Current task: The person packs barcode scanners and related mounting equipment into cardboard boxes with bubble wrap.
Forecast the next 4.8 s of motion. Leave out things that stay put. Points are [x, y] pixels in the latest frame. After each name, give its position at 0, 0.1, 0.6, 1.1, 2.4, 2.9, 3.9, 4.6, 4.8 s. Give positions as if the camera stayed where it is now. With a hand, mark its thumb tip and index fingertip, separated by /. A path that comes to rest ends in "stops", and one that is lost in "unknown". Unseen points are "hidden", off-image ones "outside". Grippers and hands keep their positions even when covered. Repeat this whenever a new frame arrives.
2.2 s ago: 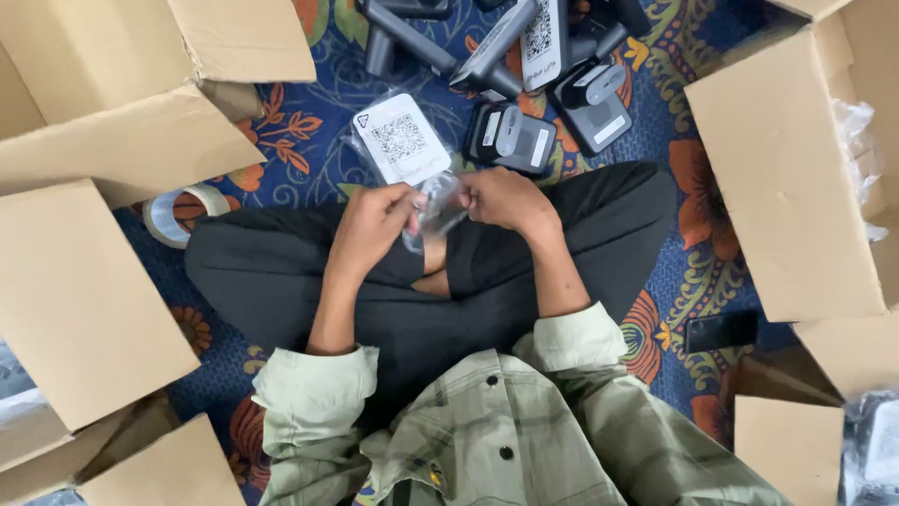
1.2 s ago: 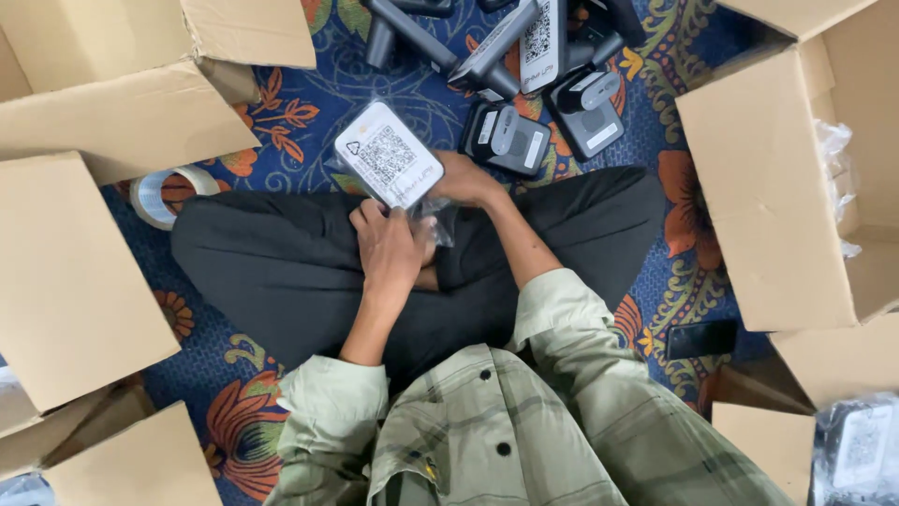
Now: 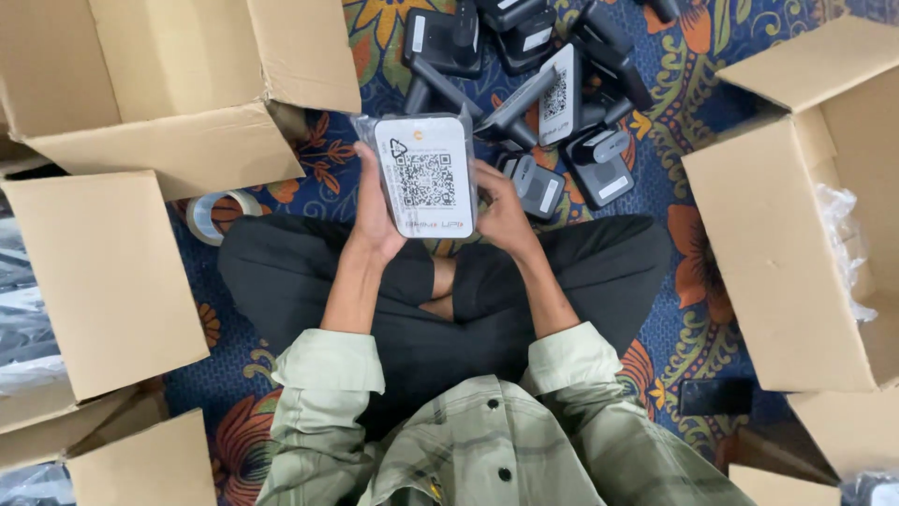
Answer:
QR code stand in a clear plastic bag: [426, 177] [416, 175] [159, 15] [185, 26] [45, 82] [33, 57] stops
black stand with white QR code face: [438, 87] [438, 87] [438, 87] [438, 87] [438, 87] [438, 87] [399, 77] [469, 78] [511, 78]
left hand: [353, 146]/[422, 138] [347, 153]/[404, 138] outside outside outside outside [379, 21]/[366, 1] [499, 17]/outside outside
right hand: [449, 207]/[447, 172] [434, 215]/[434, 171] [196, 23]/outside outside [118, 102]/[138, 61] [110, 48]/[122, 45] [420, 51]/[385, 23] [504, 28]/[502, 13] [579, 63]/[587, 34]

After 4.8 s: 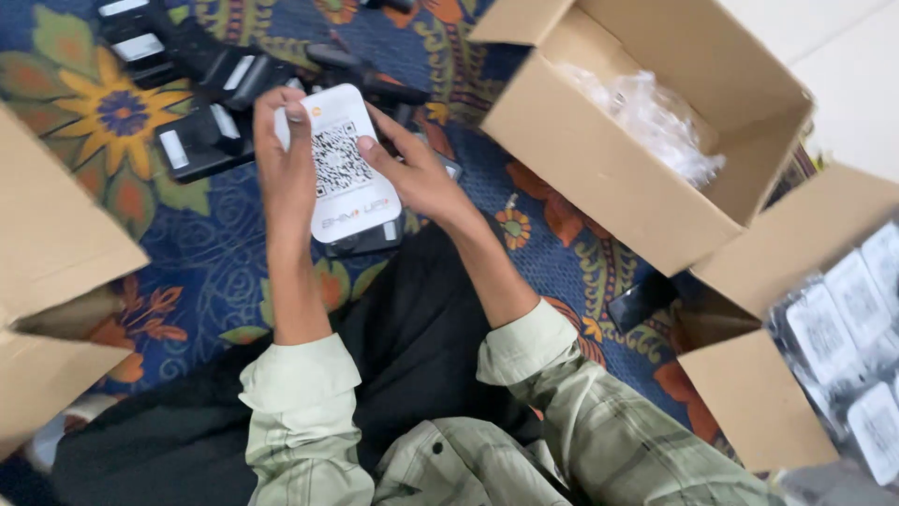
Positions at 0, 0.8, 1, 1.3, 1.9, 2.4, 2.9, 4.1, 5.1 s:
black stand with white QR code face: [337, 162] [545, 167] [522, 175] [397, 195] [215, 297] [237, 268] [275, 241] [273, 241] [244, 222]
clear plastic bag: hidden [631, 92] [617, 39] [450, 81] [212, 146] [143, 178] [143, 178] [148, 220] [127, 231]
left hand: [309, 107]/[309, 102] [567, 94]/[547, 112] [542, 100]/[541, 99] [399, 124]/[402, 107] [132, 258]/[185, 241] [143, 250]/[180, 234] [228, 251]/[200, 247] [165, 250]/[166, 257] [235, 266]/[243, 274]
right hand: [373, 140]/[369, 106] [675, 59]/[685, 66] [656, 59]/[672, 41] [476, 74]/[463, 39] [298, 111]/[321, 80] [245, 284]/[261, 257] [274, 222]/[295, 230] [275, 219]/[291, 228] [253, 201]/[260, 216]

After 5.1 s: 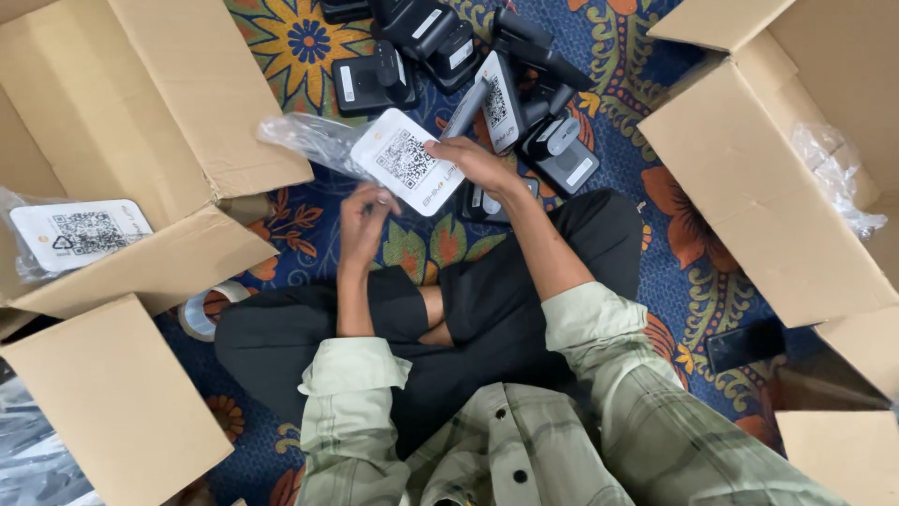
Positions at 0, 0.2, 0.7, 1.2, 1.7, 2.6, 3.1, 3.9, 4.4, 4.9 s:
black stand with white QR code face: [407, 162] [404, 173] [378, 197] [387, 208] [380, 208] [387, 201] [389, 184] [344, 156] stops
clear plastic bag: [320, 142] [329, 146] [314, 142] [362, 143] [363, 137] [381, 133] [379, 153] [343, 133] [347, 132] [335, 135]
left hand: [397, 198]/[396, 208] [341, 186]/[376, 208] [350, 188]/[322, 177] [393, 202]/[338, 179] [382, 200]/[324, 179] [364, 189]/[355, 199] [349, 180]/[354, 191] [309, 171]/[310, 190] [315, 193]/[321, 188] [333, 190]/[338, 185]
right hand: [427, 144]/[420, 160] [422, 158]/[417, 170] [394, 183]/[391, 190] [391, 175]/[389, 155] [392, 172]/[393, 145] [415, 160]/[414, 165] [415, 147]/[418, 149] [397, 157]/[403, 150] [373, 180]/[372, 173] [374, 164]/[387, 178]

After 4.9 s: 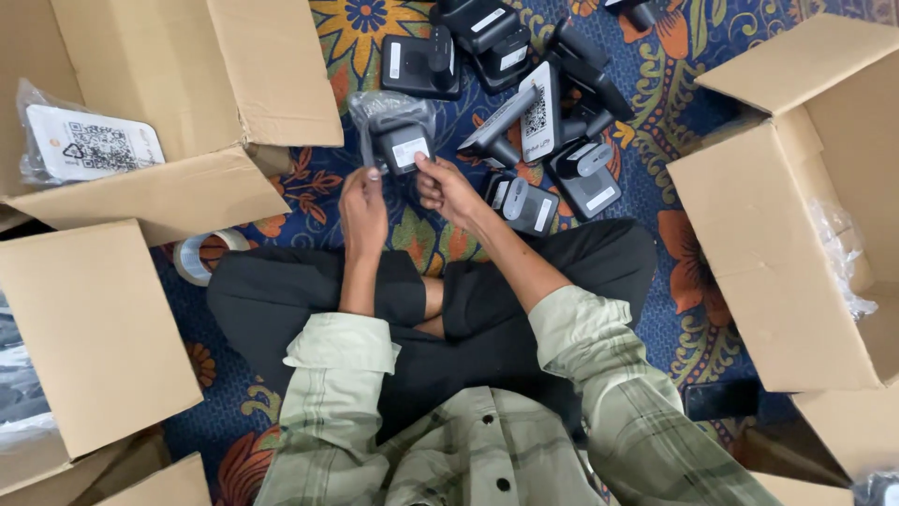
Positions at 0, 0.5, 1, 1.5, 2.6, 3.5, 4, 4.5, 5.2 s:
black stand with white QR code face: [400, 138] [408, 130] [417, 114] [439, 97] [458, 88] [418, 188] [391, 171] [401, 94] [408, 118]
clear plastic bag: [389, 118] [407, 111] [420, 103] [442, 86] [459, 79] [415, 189] [390, 162] [406, 81] [409, 126]
left hand: [373, 173]/[376, 169] [407, 187]/[412, 182] [430, 149]/[410, 117] [419, 106]/[420, 89] [432, 44]/[438, 69] [406, 154]/[368, 160] [358, 119]/[357, 144] [368, 35]/[356, 40] [416, 167]/[411, 186]
right hand: [419, 154]/[427, 171] [410, 160]/[415, 149] [427, 154]/[438, 160] [455, 119]/[480, 134] [482, 111]/[489, 91] [469, 122]/[463, 105] [416, 135]/[426, 126] [461, 91]/[467, 89] [419, 161]/[440, 109]

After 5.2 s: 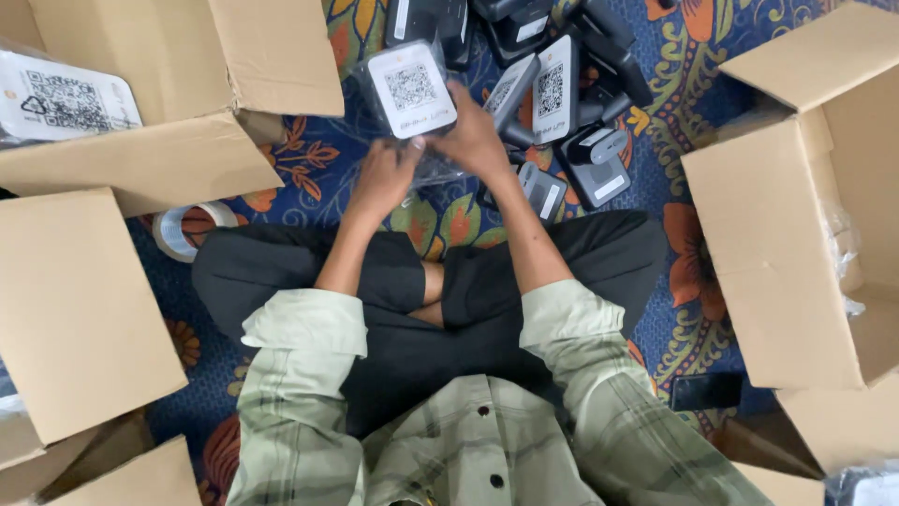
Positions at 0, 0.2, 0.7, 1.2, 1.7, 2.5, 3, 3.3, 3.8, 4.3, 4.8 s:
black stand with white QR code face: [410, 90] [398, 93] [413, 101] [418, 80] [305, 81] outside [21, 12] stops
clear plastic bag: [410, 98] [395, 100] [410, 113] [406, 76] [294, 71] [20, 1] [19, 12] stops
black stand with white QR code face: [424, 20] [424, 20] [424, 20] [424, 20] [424, 20] [424, 20] [424, 20] [424, 20] [413, 24] [418, 65] [620, 80]
left hand: [416, 145]/[410, 165] [412, 157]/[407, 161] [363, 130]/[397, 145] [317, 104]/[399, 106] [265, 80]/[257, 47] outside outside outside [419, 4]/outside [405, 35]/outside outside
right hand: [420, 139]/[445, 82] [427, 138]/[450, 76] [412, 137]/[420, 115] [438, 148]/[439, 101] [337, 94]/[329, 42] outside outside outside [453, 52]/outside [471, 70]/[440, 48] [670, 91]/[642, 74]

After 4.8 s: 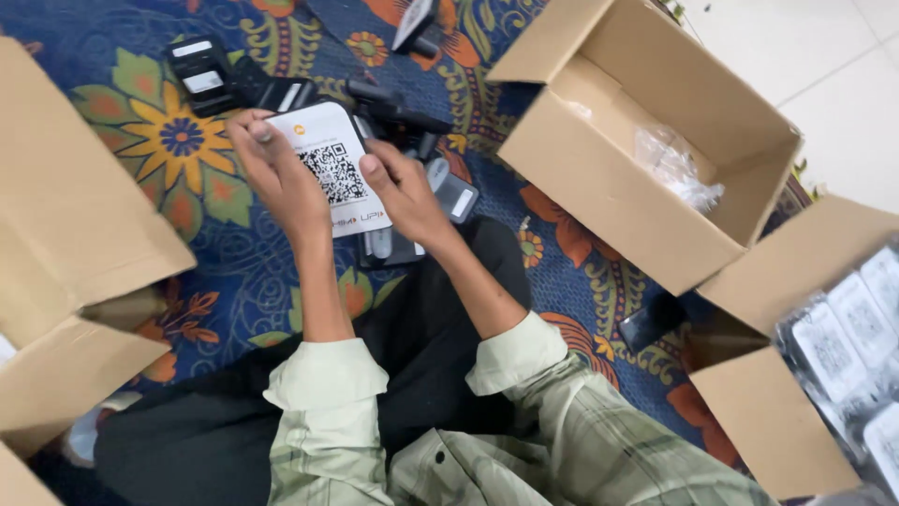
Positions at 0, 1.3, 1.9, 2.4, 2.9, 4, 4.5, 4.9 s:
black stand with white QR code face: [329, 171] [557, 142] [420, 240] [345, 358] [265, 352] [334, 187] [322, 239] [330, 258]
clear plastic bag: hidden [596, 81] [413, 146] [325, 174] [209, 208] [281, 228] [283, 251] [283, 251]
left hand: [255, 123]/[274, 126] [548, 69]/[534, 69] [371, 170]/[384, 169] [333, 289]/[313, 270] [178, 303]/[176, 278] [315, 319]/[312, 312] [288, 320]/[272, 288] [309, 326]/[296, 311]
right hand: [372, 156]/[363, 147] [604, 109]/[604, 105] [416, 136]/[454, 68] [300, 229]/[284, 206] [283, 247]/[295, 206] [359, 185]/[337, 188] [357, 233]/[341, 225] [358, 248]/[350, 243]

